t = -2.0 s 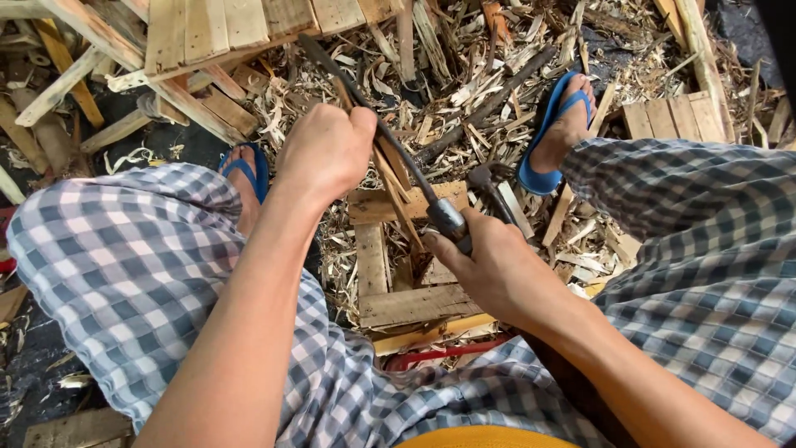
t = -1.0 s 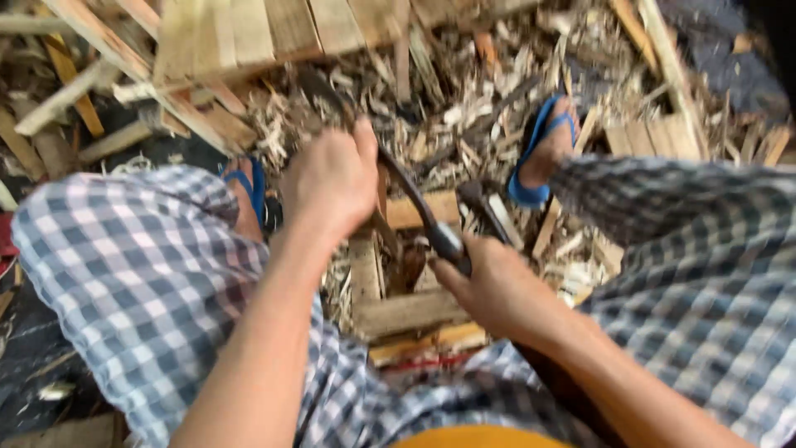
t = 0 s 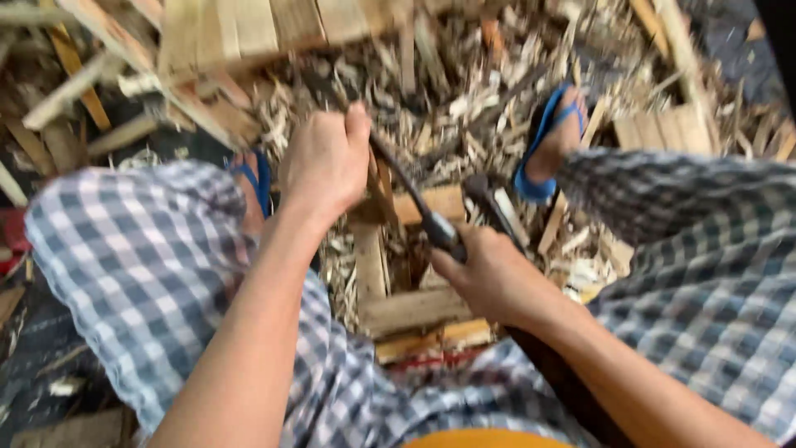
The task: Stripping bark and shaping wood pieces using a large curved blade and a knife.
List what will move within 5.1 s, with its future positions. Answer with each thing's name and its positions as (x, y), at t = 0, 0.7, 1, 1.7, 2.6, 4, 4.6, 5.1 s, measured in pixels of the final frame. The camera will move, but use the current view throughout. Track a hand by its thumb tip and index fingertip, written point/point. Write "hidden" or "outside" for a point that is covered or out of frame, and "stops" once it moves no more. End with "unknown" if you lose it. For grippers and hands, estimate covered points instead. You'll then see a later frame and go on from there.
long-handled curved blade: (439, 230) (451, 235) (424, 260) (421, 270) (451, 219) hidden (490, 280) (490, 280)
crossed nailed wooden boards: (378, 184) (374, 178) (366, 217) (357, 217) (348, 218) (388, 216) (382, 195) (377, 204)
left hand: (359, 103)/(357, 156) (348, 48)/(360, 145) (332, 154)/(341, 208) (306, 169)/(324, 214) (315, 186)/(325, 229) (367, 154)/(383, 206) (345, 126)/(374, 176) (342, 133)/(361, 185)
right hand: (429, 252)/(446, 265) (435, 271)/(448, 275) (416, 294)/(435, 288) (420, 311)/(411, 303) (453, 268)/(452, 261) (379, 184)/(397, 185) (432, 213)/(420, 206) (429, 219)/(420, 219)

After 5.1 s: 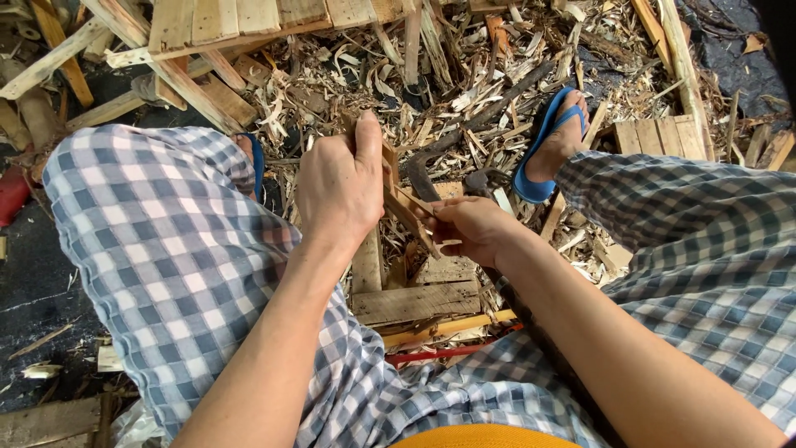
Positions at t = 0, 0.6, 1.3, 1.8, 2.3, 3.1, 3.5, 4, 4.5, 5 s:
long-handled curved blade: (494, 274) (494, 274) (494, 274) (494, 274) (494, 274) (487, 232) (528, 179) (502, 263) (522, 273) (506, 284)
crossed nailed wooden boards: (393, 189) (368, 180) (381, 138) (380, 141) (354, 106) (344, 127) (361, 173) (390, 174) (413, 189) (411, 189)
thin wood splinter: (419, 204) (411, 186) (427, 170) (427, 148) (570, 120) hidden hidden hidden hidden hidden
left hand: (365, 115)/(378, 169) (312, 135)/(322, 187) (335, 133)/(338, 189) (295, 120)/(336, 153) (250, 114)/(290, 111) (265, 107)/(304, 152) (325, 121)/(342, 170) (356, 119)/(391, 165) (388, 137)/(414, 192) (386, 143)/(412, 194)
right hand: (436, 210)/(426, 210) (444, 188)/(428, 184) (449, 184)/(432, 186) (458, 156)/(442, 159) (587, 127)/(569, 126) (475, 244)/(485, 236) (518, 189)/(499, 205) (483, 280)/(503, 311) (497, 292)/(508, 315) (483, 299)/(496, 320)

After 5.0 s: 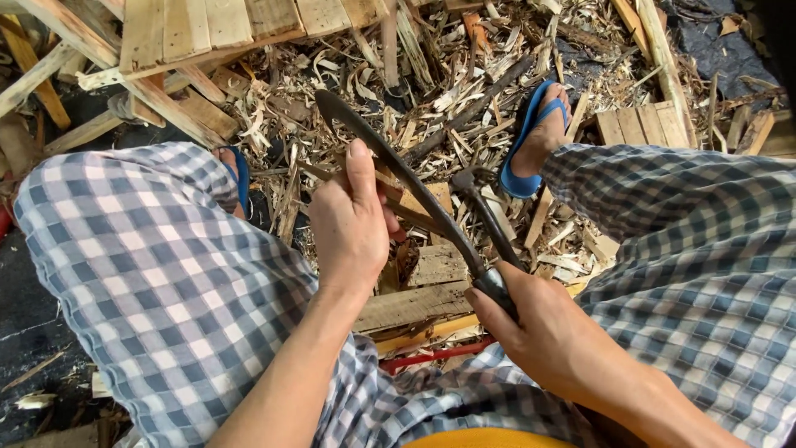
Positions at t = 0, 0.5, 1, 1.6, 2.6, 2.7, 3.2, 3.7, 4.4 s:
long-handled curved blade: (493, 286) (513, 276) (514, 282) (489, 284) (478, 284) (477, 267) (476, 281) (470, 276) (480, 272)
crossed nailed wooden boards: (391, 199) (379, 167) (375, 170) (387, 197) (388, 200) (385, 184) (391, 201) (377, 195) (372, 187)
left hand: (361, 155)/(392, 203) (345, 113)/(362, 155) (337, 116)/(358, 161) (330, 132)/(364, 181) (344, 134)/(369, 177) (340, 142)/(369, 186) (351, 138)/(376, 182) (321, 107)/(361, 160) (292, 127)/(314, 160)
right hand: (472, 303)/(487, 323) (488, 301)/(497, 322) (488, 307)/(496, 324) (477, 306)/(493, 313) (466, 298)/(481, 305) (466, 297)/(482, 306) (462, 295)/(479, 308) (461, 291)/(470, 296) (460, 286)/(485, 310)

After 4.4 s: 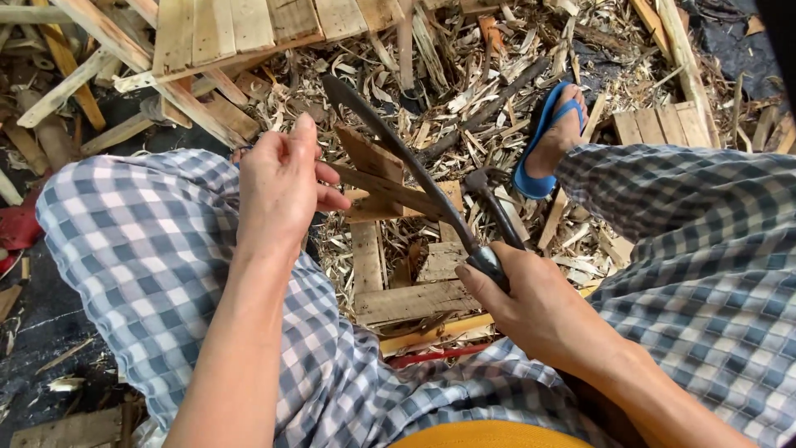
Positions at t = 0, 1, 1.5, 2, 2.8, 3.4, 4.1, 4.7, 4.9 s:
long-handled curved blade: (485, 263) (521, 220) (561, 209) (498, 264) (450, 298) (464, 287) (477, 269) (460, 257) (449, 264)
crossed nailed wooden boards: (379, 178) (363, 74) (360, 31) (348, 140) (357, 215) (357, 200) (394, 190) (361, 174) (346, 182)
left hand: (302, 119)/(323, 152) (179, 162)/(207, 163) (172, 164)/(203, 167) (180, 172)/(204, 171) (282, 184)/(283, 193) (292, 155)/(301, 168) (341, 96)/(360, 137) (121, 105)/(195, 108) (148, 135)/(205, 139)
right hand: (466, 278)/(491, 302) (493, 255)/(510, 287) (502, 238)/(521, 277) (467, 286)/(481, 310) (443, 319)/(458, 318) (442, 312)/(463, 322) (460, 275)/(471, 283) (449, 269)/(466, 273) (435, 280)/(449, 291)

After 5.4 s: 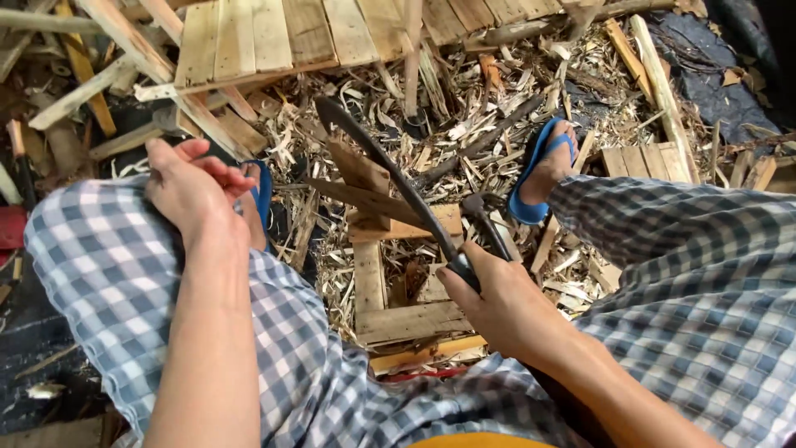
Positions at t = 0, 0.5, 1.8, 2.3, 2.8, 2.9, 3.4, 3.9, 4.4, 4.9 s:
long-handled curved blade: (461, 268) (459, 266) (435, 309) (437, 302) (448, 309) (449, 310) (460, 311) (460, 291) (464, 270) (455, 298)
crossed nailed wooden boards: (367, 190) (363, 186) (350, 229) (349, 220) (345, 222) (345, 221) (345, 214) (348, 200) (351, 161) (346, 202)
left hand: (148, 142)/(203, 139) (144, 142)/(197, 137) (148, 145)/(197, 146) (249, 139)/(244, 152) (273, 192)/(247, 175) (277, 201)/(250, 181) (284, 199)/(256, 180) (286, 153)/(273, 161) (191, 169)/(206, 164) (182, 168)/(198, 161)
right hand: (446, 273)/(459, 289) (444, 278)/(457, 289) (427, 323)/(446, 319) (423, 324)/(434, 326) (435, 333)/(445, 331) (437, 335)/(446, 335) (442, 341)/(458, 341) (443, 306)/(457, 305) (452, 281)/(459, 288) (438, 311)/(456, 305)

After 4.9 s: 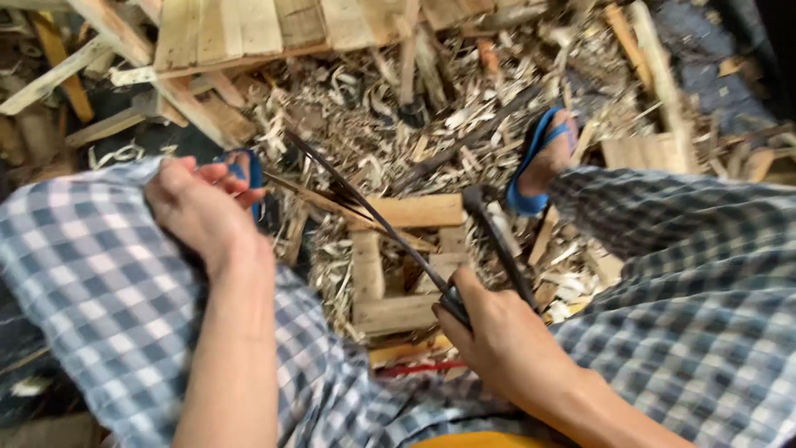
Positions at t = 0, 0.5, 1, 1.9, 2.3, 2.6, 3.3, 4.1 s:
long-handled curved blade: (455, 302) (453, 318) (456, 331) (468, 339) (510, 309) (524, 314) (526, 293) (538, 262)
crossed nailed wooden boards: (342, 202) (346, 231) (349, 234) (354, 232) (361, 168) (351, 143) (370, 164) (425, 174)
left hand: (167, 163)/(183, 156) (302, 215)/(266, 210) (321, 242)/(332, 275) (330, 227)/(348, 272) (269, 151)/(324, 144) (249, 123)/(270, 151) (256, 134)/(286, 146) (365, 157)/(362, 207)
right hand: (438, 315)/(456, 310) (445, 338)/(467, 322) (445, 354)/(459, 351) (453, 370)/(468, 369) (482, 346)/(504, 356) (483, 341)/(525, 369) (485, 313)/(515, 339) (518, 264)/(523, 284)

